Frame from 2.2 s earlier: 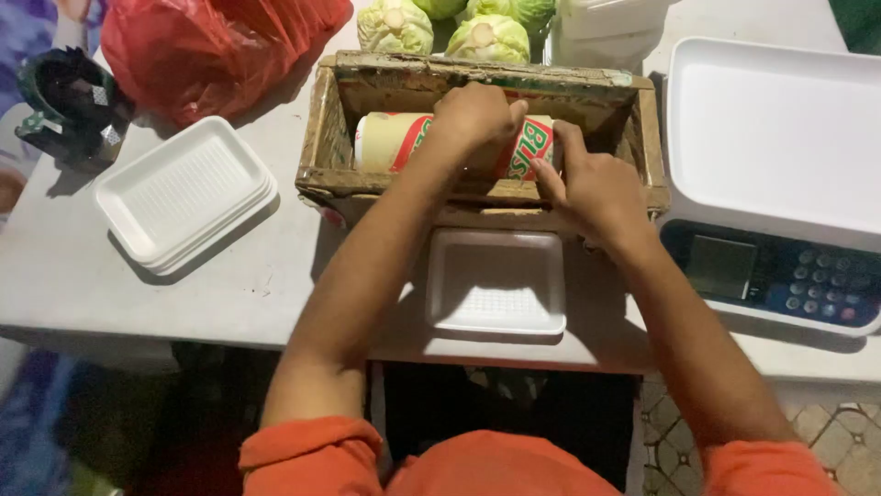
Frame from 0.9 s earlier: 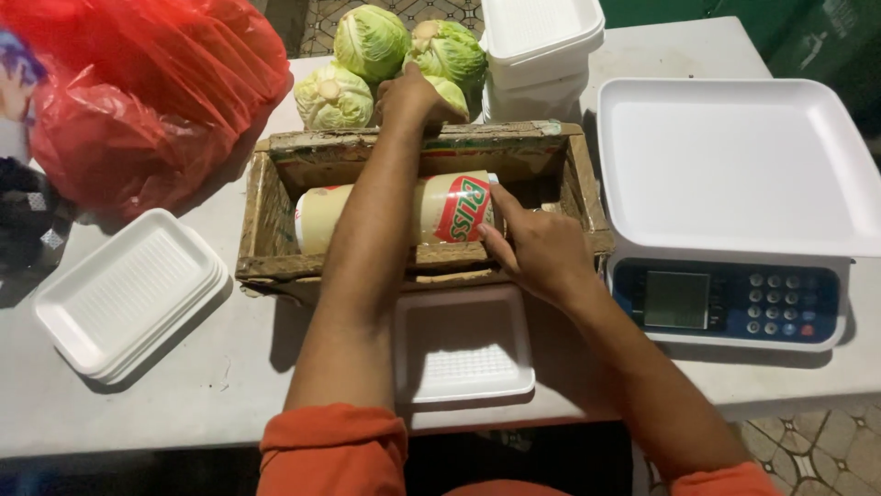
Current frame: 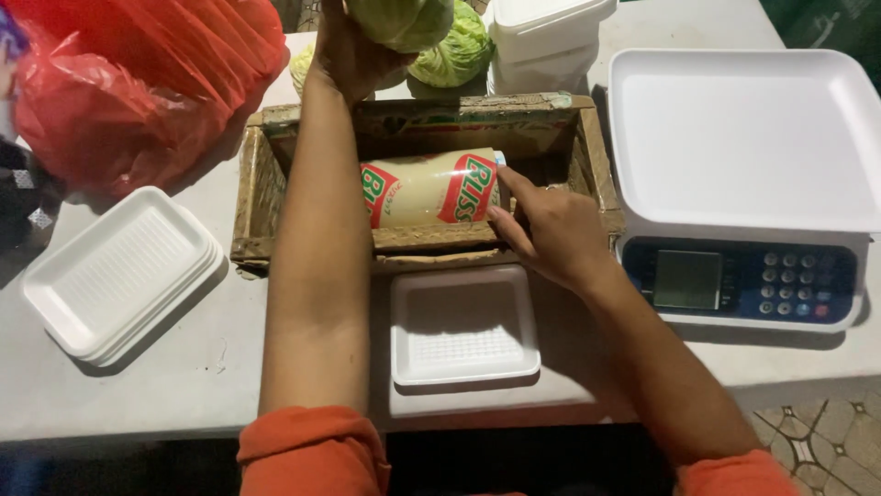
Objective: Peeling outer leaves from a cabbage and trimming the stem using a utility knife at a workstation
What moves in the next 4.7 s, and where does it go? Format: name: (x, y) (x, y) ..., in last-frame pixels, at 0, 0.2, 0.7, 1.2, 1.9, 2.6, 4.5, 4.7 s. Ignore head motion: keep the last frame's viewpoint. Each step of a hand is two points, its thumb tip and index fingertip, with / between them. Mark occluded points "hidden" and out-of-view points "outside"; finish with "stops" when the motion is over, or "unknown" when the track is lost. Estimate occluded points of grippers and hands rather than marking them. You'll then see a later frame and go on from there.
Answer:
green cabbage: (399, 11) (402, 11) (402, 7) outside outside outside outside outside
white foam tray: (551, 8) (551, 8) (551, 8) (551, 8) (551, 8) (551, 8) outside (599, 29)
right hand: (492, 212)/(497, 168) (491, 212)/(495, 168) (489, 211)/(492, 169) (486, 211)/(494, 164) (486, 206)/(498, 164) (489, 203)/(497, 168) (550, 9)/(550, 2) (648, 7)/(641, 2)

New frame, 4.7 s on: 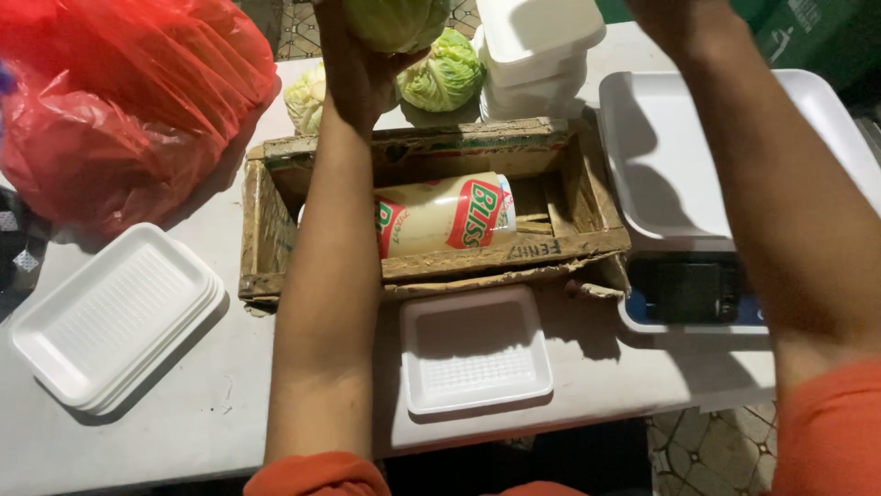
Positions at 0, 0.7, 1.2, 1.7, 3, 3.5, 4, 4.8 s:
green cabbage: (396, 12) (479, 39) (718, 97) (779, 112) (710, 128) (691, 132) stops
Bliss plastic wrap roll: (410, 219) (410, 219) (410, 219) (410, 219) (410, 219) (410, 219) (410, 219) (405, 241)
white foam tray: (570, 56) (697, 148) (683, 149) stops
left hand: outside (446, 1)/outside (742, 40)/(724, 39) (804, 72)/(743, 126) (683, 116)/(673, 108) (644, 84)/(629, 102) (483, 195)/(470, 195) (328, 317)/(304, 312)
right hand: (618, 34)/(611, 29) (819, 212)/(794, 180) (722, 202)/(844, 60) (760, 157)/(820, 79) unknown

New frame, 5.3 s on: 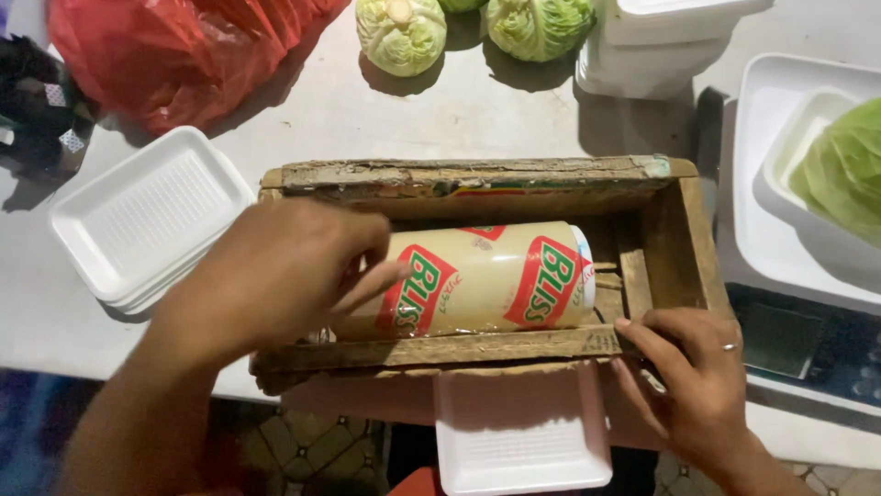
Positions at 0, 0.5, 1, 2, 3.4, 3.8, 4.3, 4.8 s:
Bliss plastic wrap roll: (454, 282) (463, 275) (356, 133) (437, 213) (427, 170) (422, 143) stops
wooden dispenser box: (489, 273) (488, 267) (491, 263) (493, 334) (470, 177) (467, 164) stops
white foam tray: (522, 427) (522, 427) (522, 427) (522, 427) (522, 427) (522, 427) (486, 415) (134, 198)
green and clear utility knife: hidden hidden hidden (635, 211) (660, 177) (648, 220) (689, 278) (589, 308)
left hand: (406, 278)/(369, 276) (477, 334)/(529, 212) (350, 279)/(287, 11) (421, 306)/(335, 116) (475, 252)/(499, 200) (496, 268)/(521, 234) (456, 352)/(463, 335) (48, 168)/(87, 138)
right hand: (620, 354)/(625, 321) (612, 359)/(624, 329) (577, 321)/(574, 296) (664, 231)/(659, 255) (674, 213)/(664, 199) (672, 238)/(684, 209) (712, 259)/(682, 241) (596, 308)/(570, 270)

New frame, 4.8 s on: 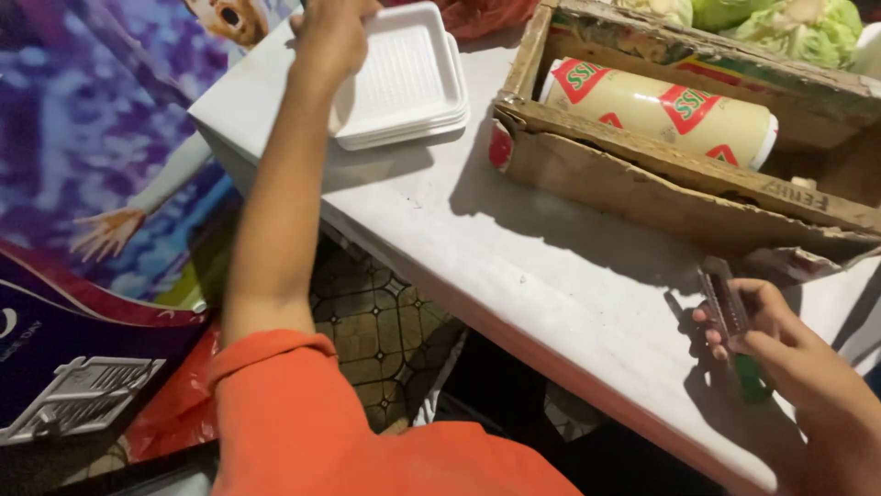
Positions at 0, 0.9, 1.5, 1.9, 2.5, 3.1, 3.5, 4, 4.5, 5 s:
green cabbage: outside outside outside outside (637, 282) (616, 284) (617, 281) (617, 288) (606, 278) (609, 289)
green and clear utility knife: (732, 328) (721, 310) stops
dark green cabbage leaf: hidden hidden hidden hidden hidden (651, 266) (675, 260) (688, 247) (639, 201) (699, 259)
left hand: (349, 25)/(381, 16) outside unknown
right hand: (734, 335)/(720, 291) (680, 321)/(684, 272) (672, 319)/(677, 300) (713, 296)/(711, 270) (694, 326)/(718, 273) (658, 286)/(667, 293) (709, 264)/(712, 273) (714, 267)/(726, 267) (655, 293)/(663, 295) (752, 246)/(748, 252)

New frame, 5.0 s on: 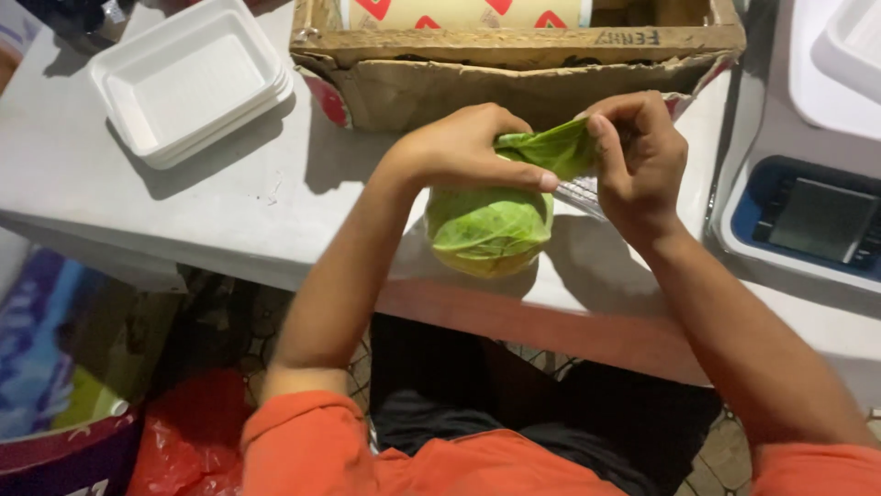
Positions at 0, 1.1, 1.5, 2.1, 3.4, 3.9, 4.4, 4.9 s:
green cabbage: (489, 214) (525, 210) (533, 195) (619, 151) (642, 67) (644, 64) (633, 83) (657, 62)
dark green cabbage leaf: (551, 146) (474, 71) (483, 73) (502, 75) (490, 144) stops
pale green cabbage leaf: hidden hidden hidden hidden hidden (618, 25) (517, 32) (543, 38)
left hand: (553, 178)/(526, 173) (479, 22)/(467, 58) (468, 25)/(457, 59) (485, 29)/(478, 33) (601, 125)/outside (606, 60)/(589, 63) outside (581, 50)/(603, 11)
right hand: (599, 114)/(598, 122) (571, 235)/(524, 150) (567, 252)/(549, 145) (737, 128)/(625, 64) (672, 117)/(688, 26) (668, 115)/(693, 30) (728, 101)/(654, 41) (778, 58)/(654, 7)

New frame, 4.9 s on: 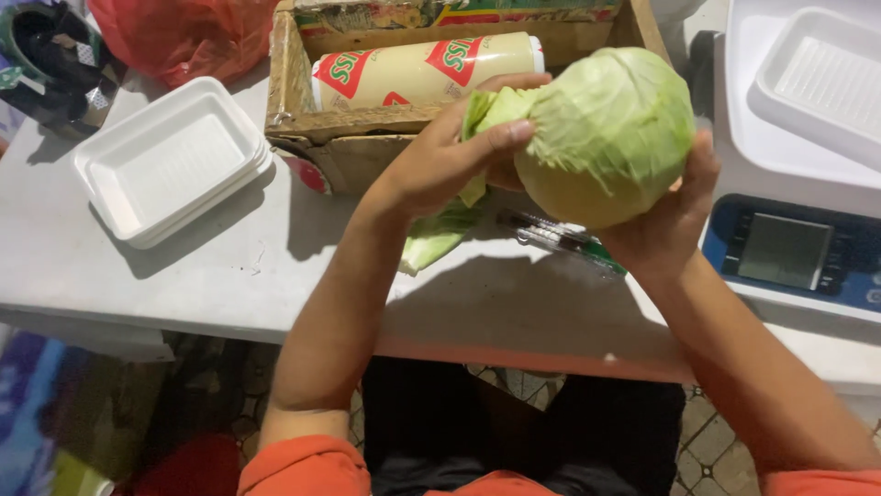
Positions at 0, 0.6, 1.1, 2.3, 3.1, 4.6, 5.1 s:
green cabbage: (603, 135) (599, 117) (589, 137) (647, 98) (604, 155) (649, 108) (639, 109)
pale green cabbage leaf: (493, 127) (506, 112) (509, 112) (477, 196) (455, 169) stops
thin pale cabbage leaf: hidden hidden hidden hidden hidden (551, 206) (531, 167)
left hand: (531, 132)/(549, 92) (551, 127)/(540, 94) (525, 115)/(522, 111) (506, 196)/(475, 151) (576, 212)/(575, 66) (581, 203)/(551, 177) (538, 167)/(535, 93)
right hand: (706, 136)/(595, 83) (594, 184)/(668, 85) (571, 204)/(657, 84) (718, 133)/(651, 74) (705, 144)/(594, 115) (739, 122)/(648, 77) (700, 150)/(664, 71)

